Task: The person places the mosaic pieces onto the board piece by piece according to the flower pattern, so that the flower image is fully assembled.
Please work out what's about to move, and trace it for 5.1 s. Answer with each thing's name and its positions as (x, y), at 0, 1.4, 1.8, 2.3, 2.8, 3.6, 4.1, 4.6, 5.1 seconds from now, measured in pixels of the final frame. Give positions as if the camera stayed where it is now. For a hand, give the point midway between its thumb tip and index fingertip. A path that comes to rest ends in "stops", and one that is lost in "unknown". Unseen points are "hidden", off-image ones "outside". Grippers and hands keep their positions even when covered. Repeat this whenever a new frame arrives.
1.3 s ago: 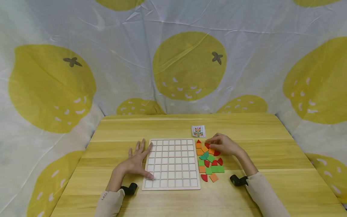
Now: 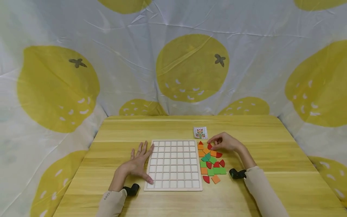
red quarter-circle mosaic piece: (210, 146) (183, 145) (182, 147) stops
right hand: (206, 146) (180, 146) (179, 148) (178, 149) (178, 149) (204, 141) (199, 141) stops

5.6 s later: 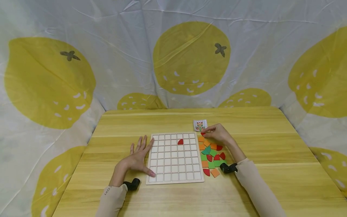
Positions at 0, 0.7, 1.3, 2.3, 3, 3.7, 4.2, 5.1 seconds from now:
red triangle mosaic piece: (203, 134) (204, 134) (203, 133) (175, 141) stops
right hand: (199, 135) (202, 136) (198, 135) (171, 143) (171, 143) (180, 136) (206, 136) (219, 142)

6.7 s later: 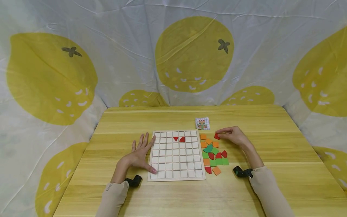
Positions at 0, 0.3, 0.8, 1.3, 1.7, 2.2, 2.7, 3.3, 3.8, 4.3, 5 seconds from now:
red quarter-circle mosaic piece: (217, 136) (216, 136) (217, 135) (215, 134) (193, 136) (171, 139) stops
right hand: (214, 135) (214, 137) (214, 137) (211, 135) (188, 136) (166, 140) (165, 141) (165, 141) (165, 141) (173, 137) (207, 136)

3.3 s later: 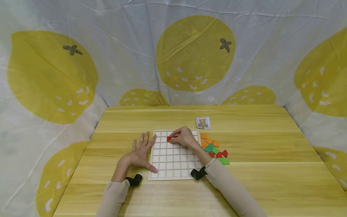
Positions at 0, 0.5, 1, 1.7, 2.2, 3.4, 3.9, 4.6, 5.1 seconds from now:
orange square mosaic piece: (210, 140) (210, 140) (210, 140) (210, 140) (210, 140) (213, 139) (212, 137) (189, 142) (185, 143)
right hand: (165, 140) (166, 140) (174, 136) (207, 136) (207, 139) (210, 140) (210, 138) (186, 143) (182, 145)

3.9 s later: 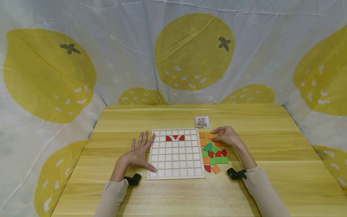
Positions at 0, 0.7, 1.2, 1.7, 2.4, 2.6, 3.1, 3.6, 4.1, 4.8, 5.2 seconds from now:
orange square mosaic piece: (211, 136) (188, 141) (184, 142) stops
orange square mosaic piece: (218, 144) (218, 144) (218, 144) (218, 144) (218, 144) (218, 144) (218, 144) (215, 139) (215, 138) (190, 139) (177, 143)
right hand: (209, 137) (185, 142) (181, 144) (180, 144) (179, 143) (187, 138) (211, 139) (212, 140) (213, 141) (186, 140) (174, 144)

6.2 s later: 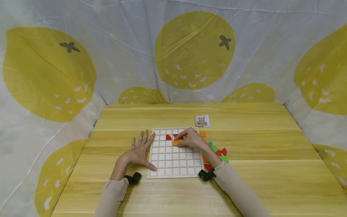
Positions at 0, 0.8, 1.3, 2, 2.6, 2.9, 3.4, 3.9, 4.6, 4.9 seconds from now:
orange square mosaic piece: (203, 134) (203, 134) (203, 134) (203, 134) (184, 139) (171, 143) stops
right hand: (172, 144) (198, 133) (204, 134) (201, 136) (181, 140) (169, 144) (167, 144) stops

